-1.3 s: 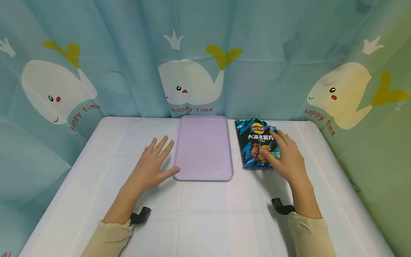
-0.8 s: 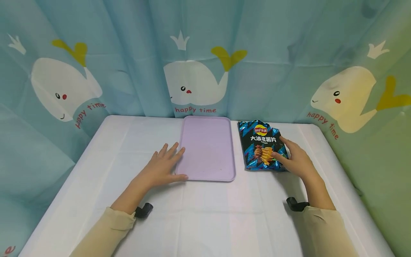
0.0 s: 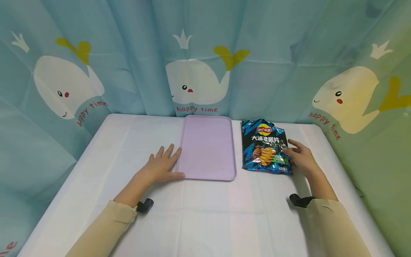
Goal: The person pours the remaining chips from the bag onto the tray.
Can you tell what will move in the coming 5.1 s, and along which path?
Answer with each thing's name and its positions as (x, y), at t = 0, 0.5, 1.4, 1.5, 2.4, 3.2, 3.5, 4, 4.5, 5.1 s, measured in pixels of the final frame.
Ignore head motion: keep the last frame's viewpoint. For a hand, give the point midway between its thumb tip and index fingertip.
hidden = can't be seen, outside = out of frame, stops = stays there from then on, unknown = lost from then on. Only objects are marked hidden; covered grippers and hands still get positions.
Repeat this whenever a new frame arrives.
blue Lay's chip bag: (265, 147) (266, 146) (259, 136) (257, 136) (242, 136) (235, 132) (234, 129) stops
right hand: (286, 143) (287, 140) (276, 124) (274, 123) (246, 119) (230, 115) (227, 112) (225, 111) (223, 109) (221, 109)

